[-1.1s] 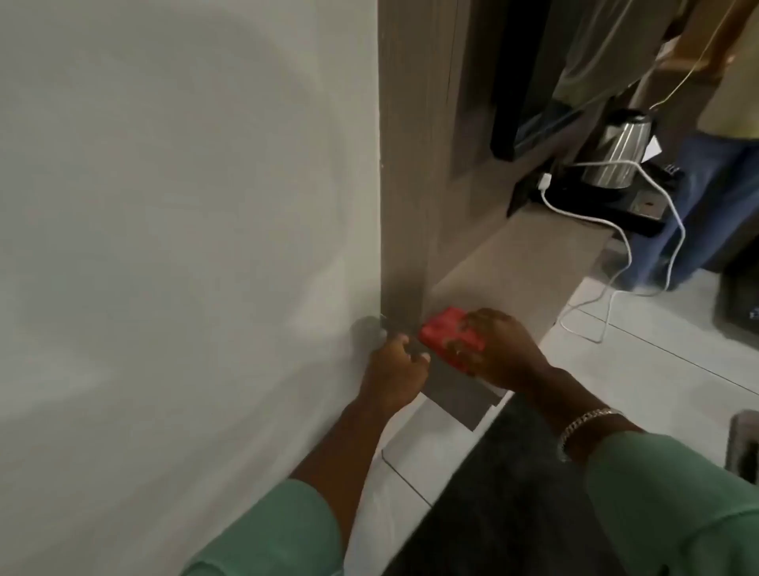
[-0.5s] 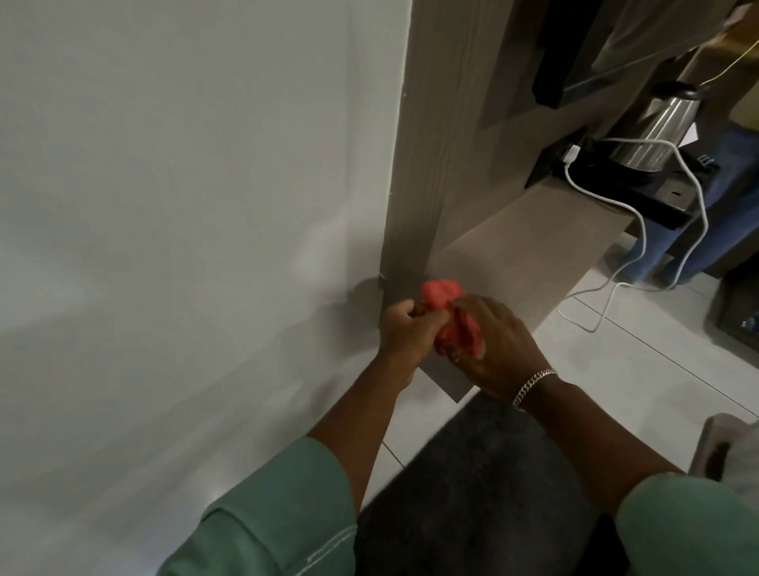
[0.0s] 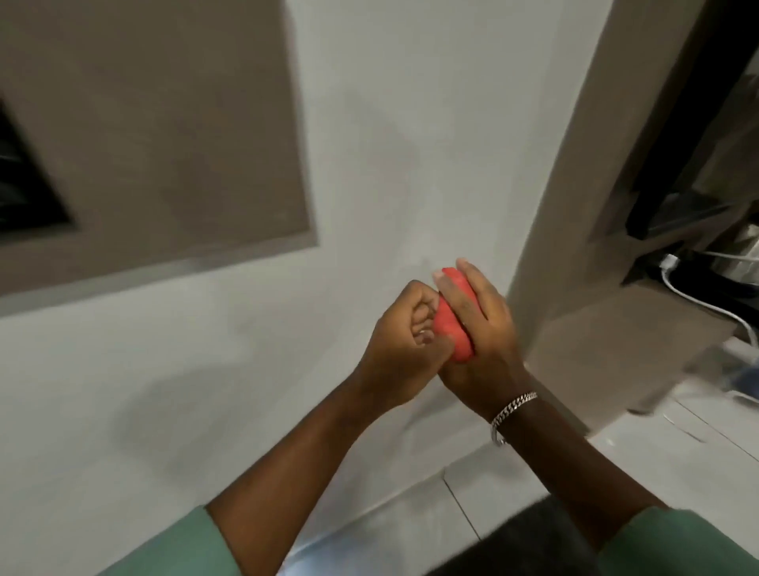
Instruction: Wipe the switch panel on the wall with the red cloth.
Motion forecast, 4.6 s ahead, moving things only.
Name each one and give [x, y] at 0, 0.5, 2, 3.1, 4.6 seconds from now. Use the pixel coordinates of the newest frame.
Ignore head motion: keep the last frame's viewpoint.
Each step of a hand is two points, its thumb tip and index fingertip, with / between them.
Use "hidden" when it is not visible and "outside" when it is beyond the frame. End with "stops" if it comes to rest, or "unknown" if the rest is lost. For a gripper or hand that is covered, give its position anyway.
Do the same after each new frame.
red cloth: [452, 314] outside [12, 163] [12, 202] outside
left hand: [437, 337]/[434, 320] outside outside outside outside
right hand: [423, 321]/[428, 266] outside outside outside/[61, 145] outside

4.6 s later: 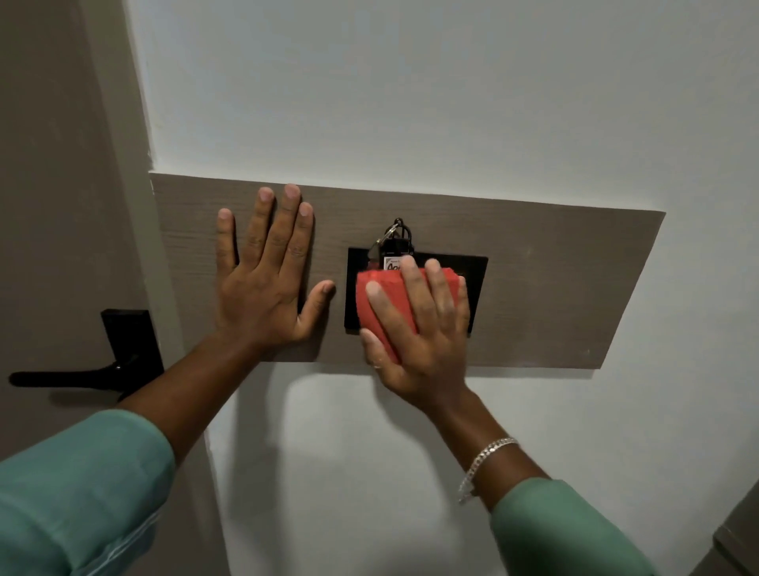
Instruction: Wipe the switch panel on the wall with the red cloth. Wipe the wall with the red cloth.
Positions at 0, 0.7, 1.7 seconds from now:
red cloth: [403, 309] [448, 315] [746, 478]
left hand: [328, 274]/[299, 202] [347, 300]/[333, 263] [754, 476]/[724, 460]
right hand: [376, 322]/[391, 274] [421, 329]/[441, 282] outside

